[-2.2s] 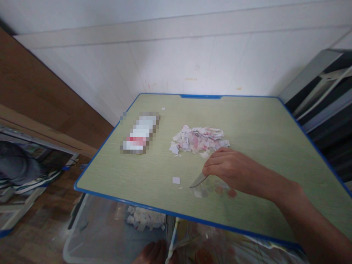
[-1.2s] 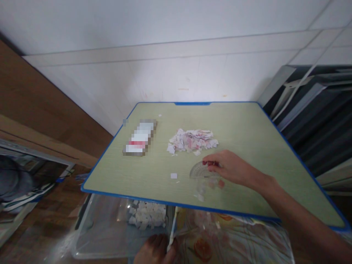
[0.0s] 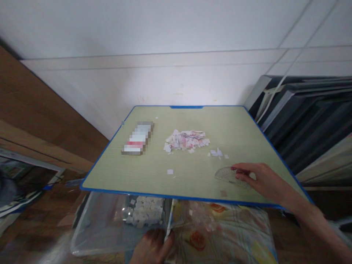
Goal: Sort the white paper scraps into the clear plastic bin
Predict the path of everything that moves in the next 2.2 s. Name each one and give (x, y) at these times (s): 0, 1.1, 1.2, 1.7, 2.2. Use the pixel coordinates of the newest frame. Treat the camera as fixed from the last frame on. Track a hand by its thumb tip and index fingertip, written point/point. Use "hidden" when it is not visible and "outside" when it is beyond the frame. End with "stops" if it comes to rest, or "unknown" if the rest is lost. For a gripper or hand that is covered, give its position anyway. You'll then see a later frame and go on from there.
clear plastic protractor: (230, 175) (234, 153) (230, 155) (199, 166) (164, 174)
small bunch of white paper scraps: (217, 153) (217, 153) (216, 154) (187, 167) (154, 182)
square white paper scrap: (170, 172) (170, 172) (170, 172) (170, 172) (149, 184)
right hand: (237, 173)/(229, 170) (238, 151)/(235, 148) (234, 153)/(230, 151) (205, 163)/(201, 161) (169, 170)/(166, 168)

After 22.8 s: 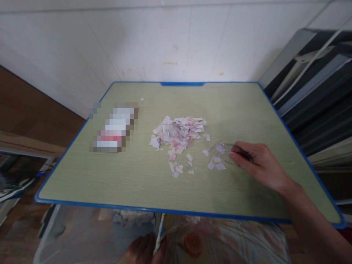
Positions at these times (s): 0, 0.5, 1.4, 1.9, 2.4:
clear plastic protractor: (227, 153) (227, 154) (238, 155) (232, 151) (223, 154)
right hand: (230, 153)/(238, 163) (230, 156)/(239, 165) (236, 156)/(244, 165) (234, 153)/(243, 162) (227, 156)/(233, 163)

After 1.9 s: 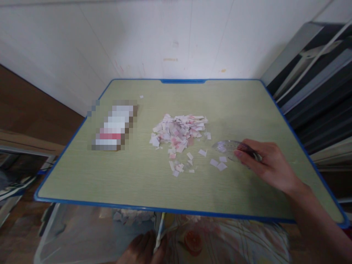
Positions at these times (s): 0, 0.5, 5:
clear plastic protractor: (233, 150) (224, 153) (222, 146)
small bunch of white paper scraps: (219, 158) (219, 158) (222, 151)
right hand: (235, 151)/(244, 161) (228, 155)/(234, 162) (226, 147)/(236, 155)

